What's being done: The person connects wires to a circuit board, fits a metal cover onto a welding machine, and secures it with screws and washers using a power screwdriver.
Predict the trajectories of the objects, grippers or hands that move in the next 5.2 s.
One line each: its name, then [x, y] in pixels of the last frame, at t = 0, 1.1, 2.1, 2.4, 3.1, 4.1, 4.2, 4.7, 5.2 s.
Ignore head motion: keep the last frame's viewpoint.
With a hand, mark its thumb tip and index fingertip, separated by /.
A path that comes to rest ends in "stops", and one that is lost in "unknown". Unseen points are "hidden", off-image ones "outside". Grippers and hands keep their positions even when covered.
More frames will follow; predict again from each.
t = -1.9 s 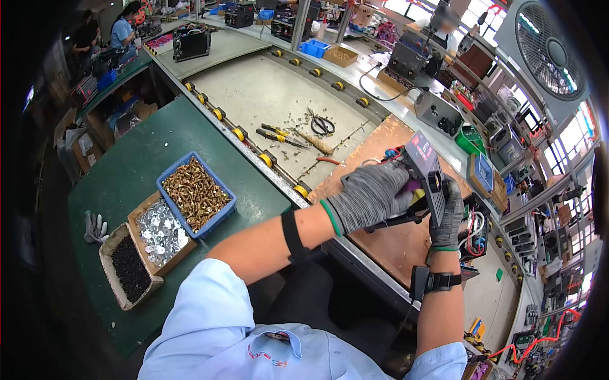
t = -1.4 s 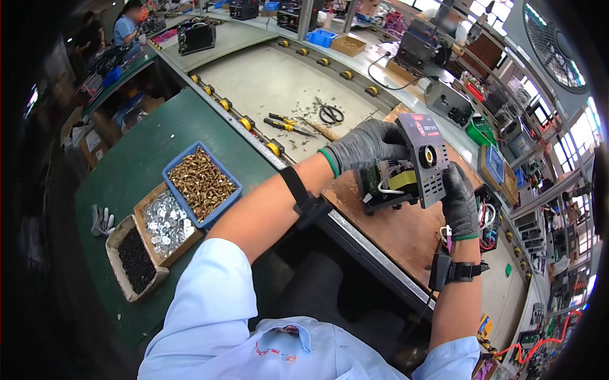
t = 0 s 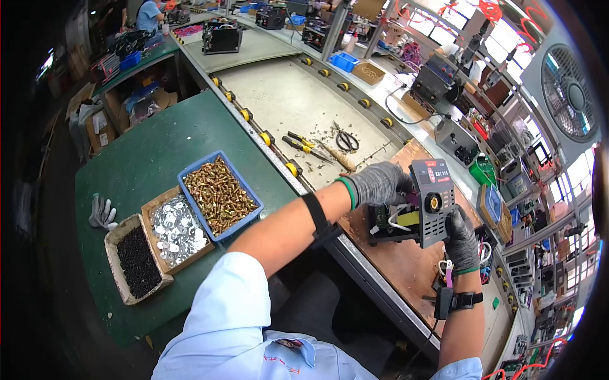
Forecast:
grey welding machine with vented front panel: [417, 209] [419, 195] [421, 192] [420, 193] [420, 203] [421, 198] stops
grey welding machine with vented front panel: [481, 258] [481, 258] [481, 258] [481, 258] [481, 258] [479, 262] [482, 261] [499, 267] [495, 260]
left hand: [402, 201]/[407, 192] [413, 208]/[402, 197] [408, 191]/[398, 198] [411, 191]/[405, 194] [412, 181]/[405, 193] [445, 270]/[442, 277] [448, 271]/[444, 278] [469, 285]/[463, 288] [478, 255]/[466, 253]
right hand: [458, 211]/[444, 211] [444, 196]/[434, 203] [445, 197]/[435, 198] [444, 193]/[435, 201] [447, 200]/[435, 204] [460, 289]/[458, 283] [461, 292]/[459, 287] [491, 283]/[483, 289] [514, 263]/[503, 262]

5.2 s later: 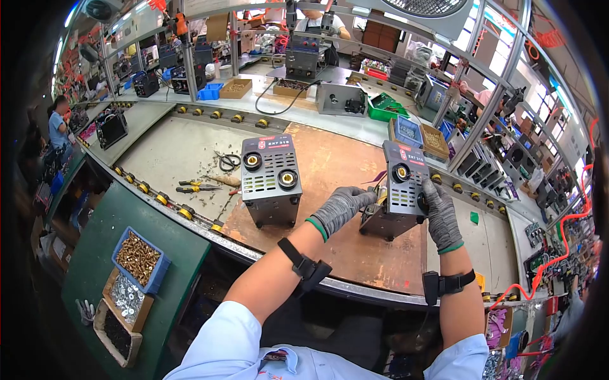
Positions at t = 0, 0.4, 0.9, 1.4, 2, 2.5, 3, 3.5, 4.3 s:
grey welding machine with vented front panel: [398, 190] [402, 189] [398, 200] [398, 198] [398, 198] [398, 190] [396, 191] [401, 191] [387, 200]
left hand: [375, 195]/[367, 199] [381, 204]/[374, 205] [375, 215]/[369, 212] [378, 219]/[375, 212] [374, 187]/[370, 186] [392, 173]/[390, 161] [383, 210]/[376, 199] [389, 202]/[382, 192] [407, 225]/[397, 222]
right hand: [429, 179]/[419, 184] [433, 182]/[421, 189] [436, 189]/[427, 190] [434, 191]/[427, 187] [439, 189]/[428, 185] [416, 195]/[415, 188] [418, 189]/[415, 189] [429, 190]/[423, 192] [435, 194]/[425, 193]

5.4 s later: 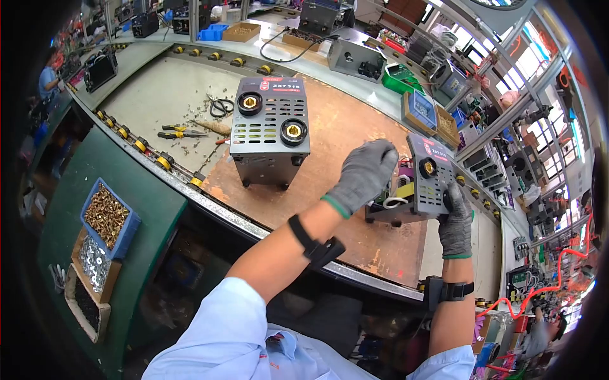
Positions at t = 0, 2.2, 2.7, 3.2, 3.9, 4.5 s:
grey welding machine with vented front panel: [419, 182] [405, 178] stops
pneumatic screwdriver with orange hose: hidden hidden hidden hidden [399, 328] [376, 319]

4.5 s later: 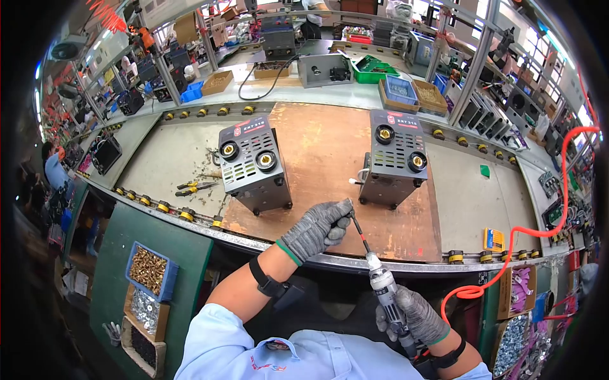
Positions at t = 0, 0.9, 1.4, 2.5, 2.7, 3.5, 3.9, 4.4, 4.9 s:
pneumatic screwdriver with orange hose: [388, 298] [407, 301] [400, 293] [399, 281] [401, 284] [398, 286] [397, 297] [409, 312] [402, 308]
left hand: [347, 199]/[346, 217] [389, 196]/[376, 207] [378, 169]/[372, 173] [384, 169]/[379, 175] [383, 167]/[378, 173] [384, 164]/[378, 176] [344, 192]/[348, 202] [350, 206]/[353, 206] [360, 207]/[368, 219]
right hand: [404, 290]/[381, 297] [426, 288]/[389, 302] [419, 290]/[387, 293] [417, 274]/[386, 286] [422, 273]/[391, 285] [423, 269]/[387, 278] [423, 291]/[384, 295] [426, 307]/[398, 311] [418, 306]/[393, 309]

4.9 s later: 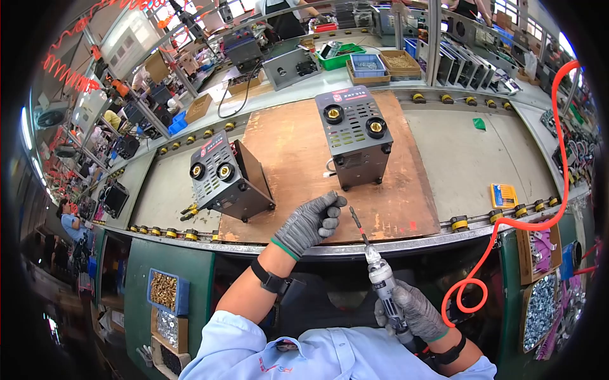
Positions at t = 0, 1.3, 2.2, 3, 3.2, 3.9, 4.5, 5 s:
pneumatic screwdriver with orange hose: [386, 293] [410, 264] [415, 255] [412, 253] [415, 254] [410, 284] [415, 275] [416, 252]
left hand: [329, 193]/[341, 203] [368, 154]/[380, 185] [387, 121]/[371, 128] [384, 119]/[371, 122] [384, 119]/[371, 122] [369, 160]/[362, 169] [373, 154]/[369, 170] [381, 117]/[368, 118]
right hand: [400, 289]/[381, 294] [433, 258]/[395, 258] [437, 243]/[403, 258] [436, 239]/[398, 249] [438, 240]/[400, 248] [433, 277]/[395, 280] [443, 261]/[395, 275] [442, 236]/[397, 249]

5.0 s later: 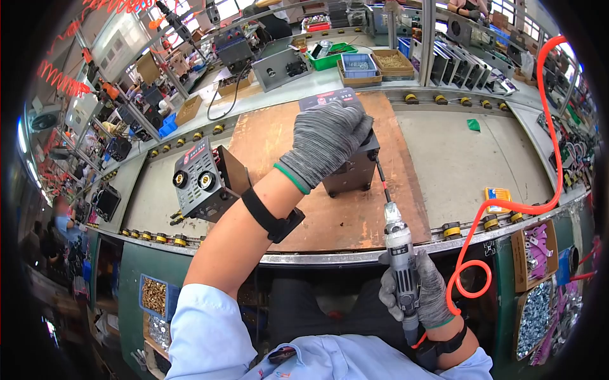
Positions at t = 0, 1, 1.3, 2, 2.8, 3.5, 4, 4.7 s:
pneumatic screwdriver with orange hose: [402, 266] [400, 267] [401, 267] [388, 311] [378, 321] [273, 306] [280, 307] [268, 313]
left hand: [367, 122]/[353, 123] [370, 122]/[354, 127] [367, 123]/[352, 128] [346, 222]/[337, 216] [298, 196]/[303, 209] [226, 228]/[235, 230] [220, 230]/[233, 237] [209, 241]/[223, 248]
right hand: [430, 251]/[383, 262] [430, 242]/[380, 254] [429, 239]/[377, 252] [413, 293]/[375, 303] [400, 307]/[366, 311] [266, 305]/[280, 298] [273, 310]/[288, 301] [263, 310]/[276, 313]

